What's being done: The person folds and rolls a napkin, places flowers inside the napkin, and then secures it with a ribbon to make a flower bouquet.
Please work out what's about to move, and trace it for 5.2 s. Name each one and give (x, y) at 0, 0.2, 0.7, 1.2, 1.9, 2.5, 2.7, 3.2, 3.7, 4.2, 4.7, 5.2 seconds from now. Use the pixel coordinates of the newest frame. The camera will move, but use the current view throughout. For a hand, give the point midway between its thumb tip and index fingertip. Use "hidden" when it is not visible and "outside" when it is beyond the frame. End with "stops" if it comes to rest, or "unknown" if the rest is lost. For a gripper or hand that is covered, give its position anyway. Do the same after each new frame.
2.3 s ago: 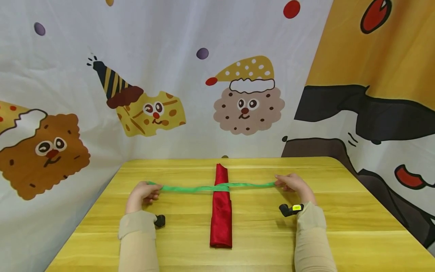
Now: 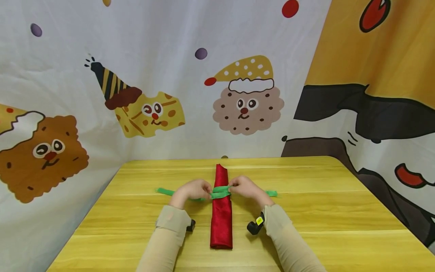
left hand: (212, 198) (214, 192) (214, 194) (214, 193) (219, 190) (218, 190) (216, 190) (213, 190) (220, 187) (215, 191) stops
right hand: (229, 190) (229, 191) (229, 193) (229, 191) (223, 186) (224, 184) (223, 185) (221, 191) (223, 190) (226, 185) (224, 190) (220, 192)

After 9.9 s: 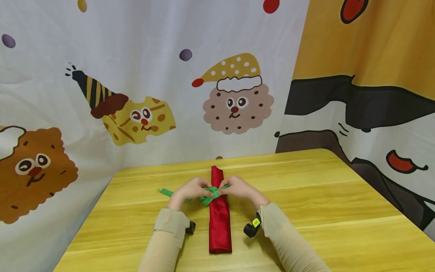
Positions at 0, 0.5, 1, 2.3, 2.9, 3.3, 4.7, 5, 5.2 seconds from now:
right hand: (220, 194) (217, 195) (219, 193) (221, 192) (222, 193) (222, 191) (223, 188) stops

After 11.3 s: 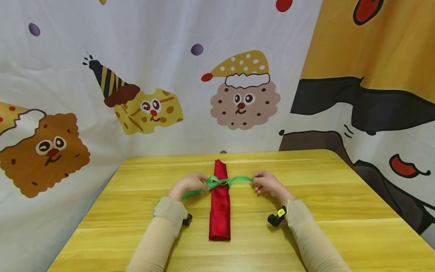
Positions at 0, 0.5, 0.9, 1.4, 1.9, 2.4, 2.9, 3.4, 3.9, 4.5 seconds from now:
left hand: (210, 189) (212, 191) (207, 188) (199, 189) (188, 189) (185, 192) (181, 193) (175, 190) (162, 189) (161, 190)
right hand: (253, 181) (249, 181) (254, 183) (262, 186) (263, 188) (267, 193) (270, 189) (272, 186) (273, 183) (275, 180)

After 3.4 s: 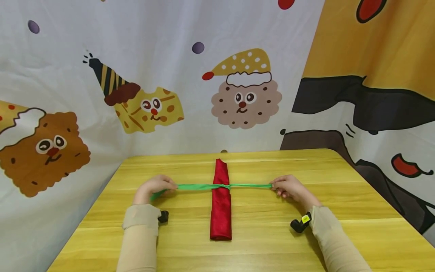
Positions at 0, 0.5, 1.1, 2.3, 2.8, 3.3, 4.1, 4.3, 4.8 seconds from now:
left hand: (176, 190) (162, 189) (162, 190) (153, 190) (150, 192) (151, 188) (149, 187) (147, 187) (145, 187)
right hand: (273, 185) (274, 182) (276, 179) (274, 176) (269, 171) (269, 173) (272, 178) stops

